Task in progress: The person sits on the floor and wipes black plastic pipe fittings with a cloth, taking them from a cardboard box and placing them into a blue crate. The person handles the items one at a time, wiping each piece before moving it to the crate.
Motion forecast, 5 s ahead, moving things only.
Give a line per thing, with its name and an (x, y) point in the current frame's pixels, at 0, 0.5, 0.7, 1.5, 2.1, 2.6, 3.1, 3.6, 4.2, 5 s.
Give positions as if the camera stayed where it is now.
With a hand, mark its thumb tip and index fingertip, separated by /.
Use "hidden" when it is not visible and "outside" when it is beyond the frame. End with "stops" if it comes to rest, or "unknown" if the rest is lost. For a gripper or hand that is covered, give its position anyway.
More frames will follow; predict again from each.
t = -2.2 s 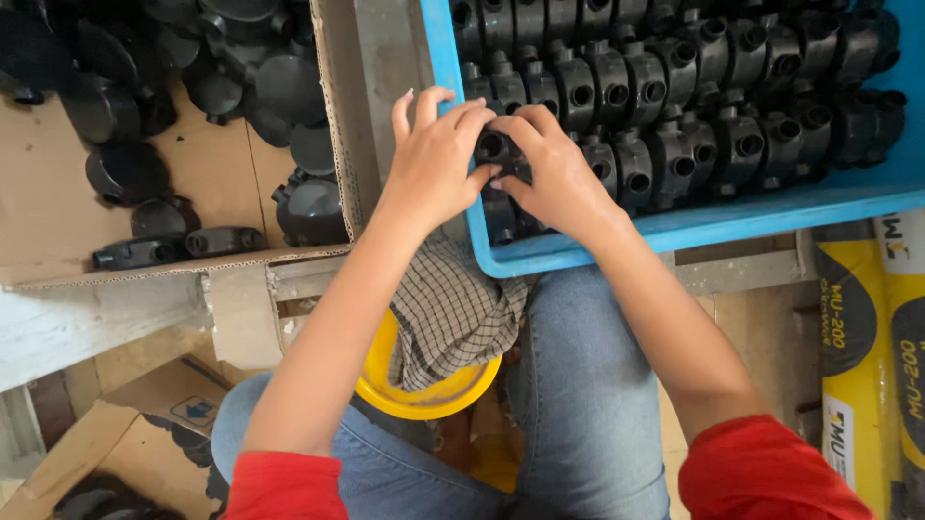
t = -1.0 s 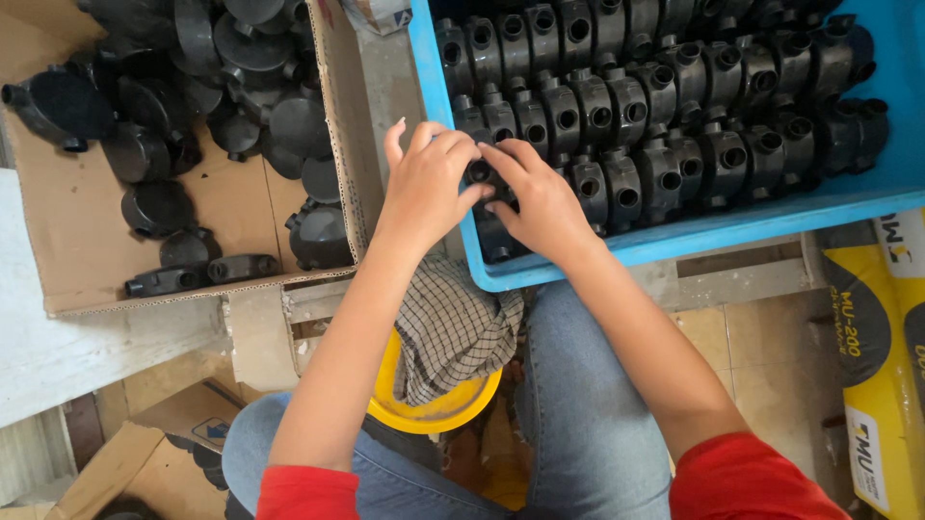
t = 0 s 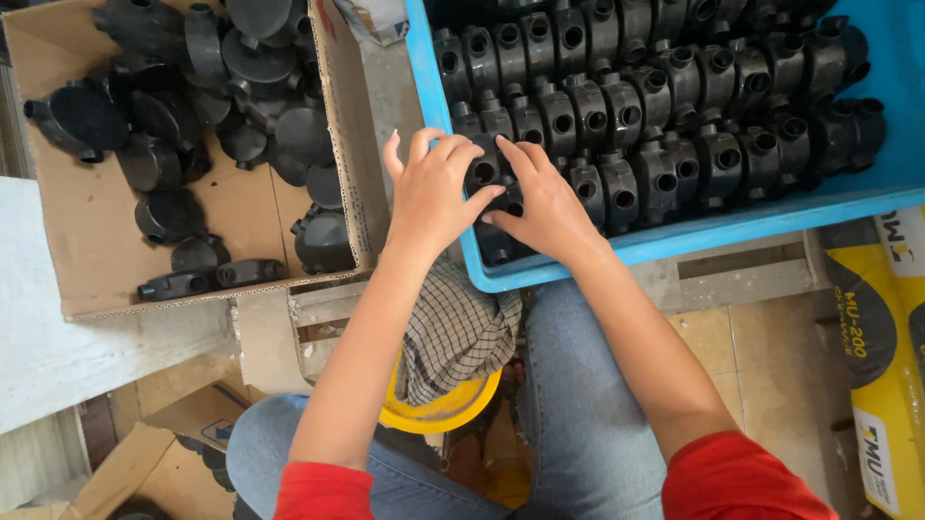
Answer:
black plastic pipe fitting: (484, 173) (491, 172) (485, 141) (461, 88) (456, 71) (456, 80) hidden hidden hidden hidden
black plastic pipe fitting: (169, 215) (169, 215) (169, 215) (169, 215) (169, 215) (169, 215) (169, 215) (153, 163) (176, 264) (384, 360)
left hand: (492, 188)/(477, 157) (487, 185)/(480, 162) (488, 154)/(476, 128) (463, 97)/(452, 73) (470, 93)/(451, 58) (467, 104)/(428, 59) (195, 183)/(158, 159) (183, 204)/(169, 177) (201, 301)/(165, 254) (420, 397)/(342, 354)
right hand: (492, 217)/(500, 139) (497, 211)/(496, 146) (496, 186)/(487, 119) (470, 127)/(456, 63) (474, 135)/(474, 39) (467, 141)/(476, 43) (205, 196)/(165, 149) (177, 163)/(200, 158) (267, 260)/(244, 221) (441, 366)/(431, 341)

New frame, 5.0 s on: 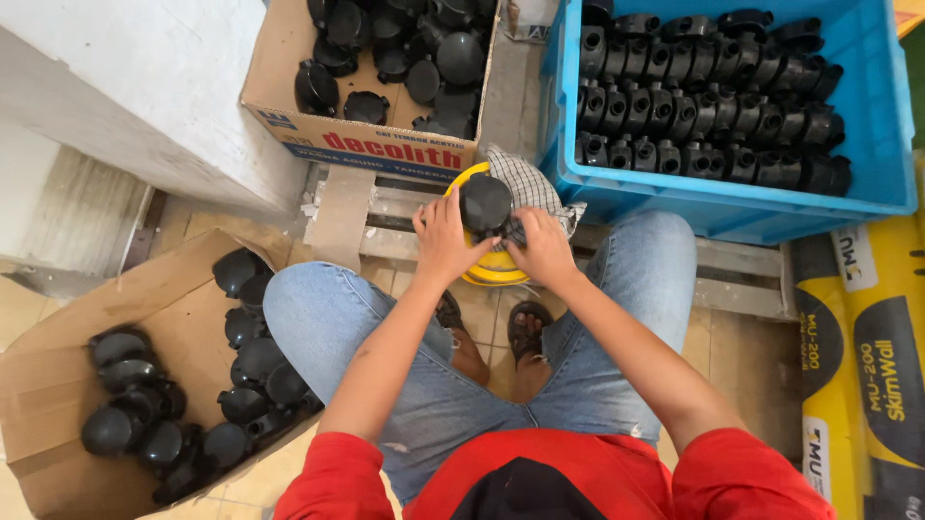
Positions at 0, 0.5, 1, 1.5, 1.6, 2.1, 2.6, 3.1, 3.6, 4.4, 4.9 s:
left hand: (499, 244)/(455, 188) (481, 242)/(444, 177) (488, 252)/(460, 188) (492, 250)/(465, 195) (491, 250)/(464, 194) (488, 250)/(468, 192) (486, 249)/(470, 189) (484, 245)/(457, 181) stops
right hand: (508, 245)/(514, 215) (527, 234)/(530, 220) (500, 218)/(500, 215) (486, 211)/(485, 184) (493, 210)/(498, 181) (514, 247)/(514, 221) (498, 236)/(493, 229) (478, 214)/(482, 179) (473, 212)/(477, 176) (469, 269)/(472, 227) (480, 247)/(486, 203)

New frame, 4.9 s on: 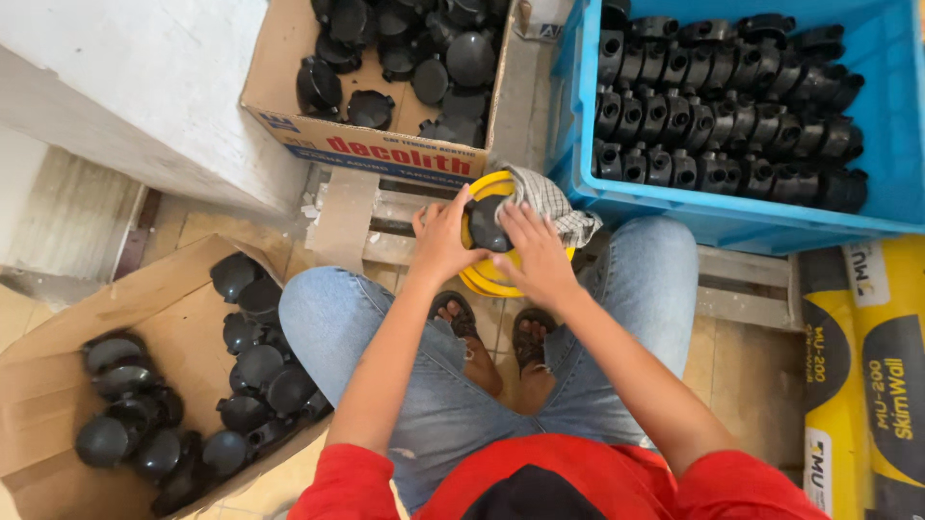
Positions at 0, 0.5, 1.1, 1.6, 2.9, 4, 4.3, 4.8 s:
black plastic pipe fitting: (490, 222) (486, 223) (484, 223) (491, 223) (511, 229) (509, 230) (510, 228) (518, 229)
left hand: (488, 256)/(467, 186) (491, 255)/(468, 189) (488, 256)/(468, 190) (492, 254)/(475, 193) (495, 259)/(512, 204) (513, 265)/(510, 209) (517, 233)/(512, 211) (524, 256)/(517, 215)
right hand: (491, 262)/(498, 216) (480, 230)/(487, 192) (477, 233)/(486, 194) (491, 268)/(503, 212) (519, 236)/(517, 201) (522, 235)/(518, 206) (523, 234)/(516, 207) (532, 236)/(521, 206)

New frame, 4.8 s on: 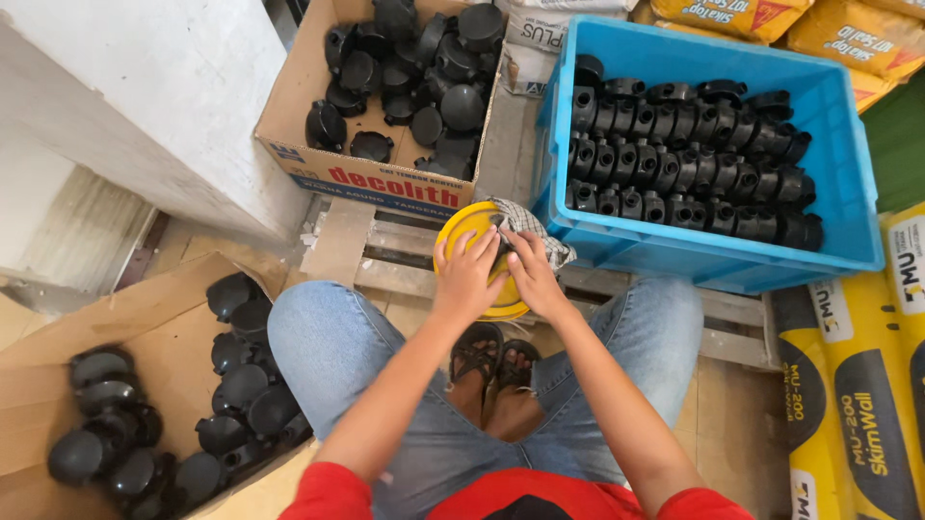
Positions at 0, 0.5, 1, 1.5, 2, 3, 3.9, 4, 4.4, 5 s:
black plastic pipe fitting: (499, 250) (482, 255) (485, 250) (483, 254) (490, 254) (476, 260) (472, 257) (474, 256) (470, 261) (451, 254)
left hand: (504, 275)/(497, 238) (489, 279)/(481, 244) (496, 271)/(482, 244) (488, 264)/(471, 236) (485, 258)/(481, 241) (485, 286)/(474, 233) (481, 287)/(475, 234) (478, 296)/(475, 238) (474, 301)/(464, 236) (462, 297)/(432, 228)
right hand: (510, 255)/(502, 230) (500, 266)/(500, 234) (519, 247)/(496, 234) (515, 264)/(500, 245) (509, 259)/(501, 235) (482, 275)/(477, 249) (475, 280)/(480, 246) (474, 269)/(478, 241) (471, 307)/(479, 257) (456, 307)/(460, 257)

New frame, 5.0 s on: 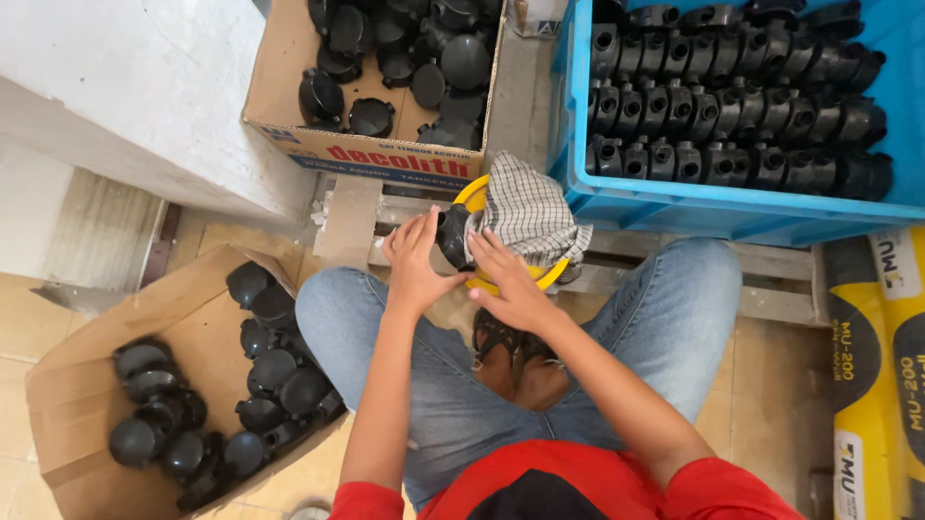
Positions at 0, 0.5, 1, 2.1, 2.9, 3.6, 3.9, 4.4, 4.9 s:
black plastic pipe fitting: (457, 235) (452, 238) (449, 238) (466, 243) (463, 238) (473, 234) (477, 229) (474, 225) (476, 233)
left hand: (472, 280)/(434, 209) (471, 280)/(428, 215) (466, 278)/(424, 215) (485, 273)/(447, 221) (468, 266)/(450, 220) (480, 265)/(452, 220) (485, 265)/(452, 223) (484, 268)/(448, 224) (481, 263)/(459, 252)
right hand: (465, 296)/(465, 239) (470, 247)/(467, 216) (464, 235)/(460, 207) (464, 280)/(458, 243) (445, 275)/(453, 247) (468, 246)/(471, 207) (473, 306)/(483, 257) (479, 252)/(492, 213) (471, 247)/(483, 209)

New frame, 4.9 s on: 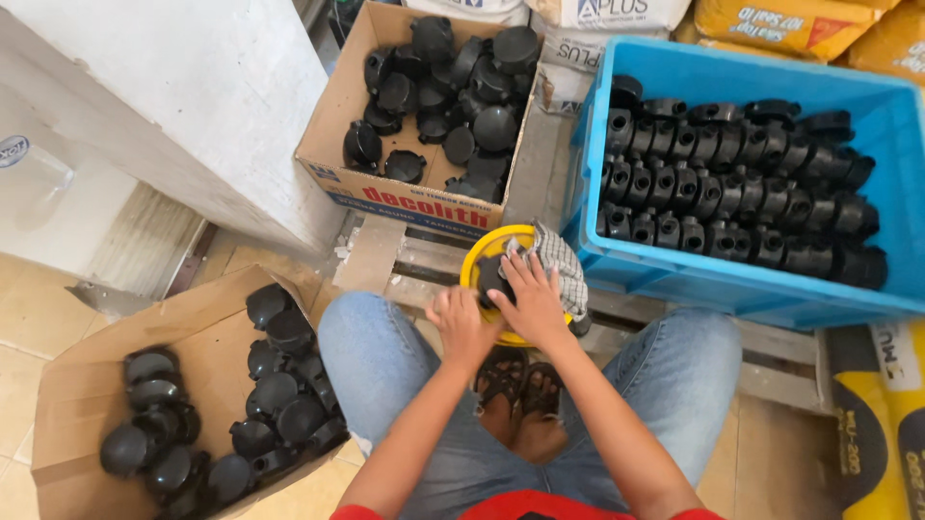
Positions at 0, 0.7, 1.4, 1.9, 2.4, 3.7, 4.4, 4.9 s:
left hand: (496, 310)/(477, 296) (518, 312)/(481, 263) (506, 315)/(484, 265) (504, 316)/(485, 262) (515, 314)/(486, 262) (507, 313)/(486, 263) (503, 311)/(482, 260) (512, 314)/(486, 261)
right hand: (489, 292)/(503, 259) (495, 320)/(509, 276) (491, 309)/(499, 269) (489, 323)/(501, 283) (488, 334)/(505, 286) (484, 344)/(502, 295) (485, 341)/(496, 292) (498, 333)/(531, 284)

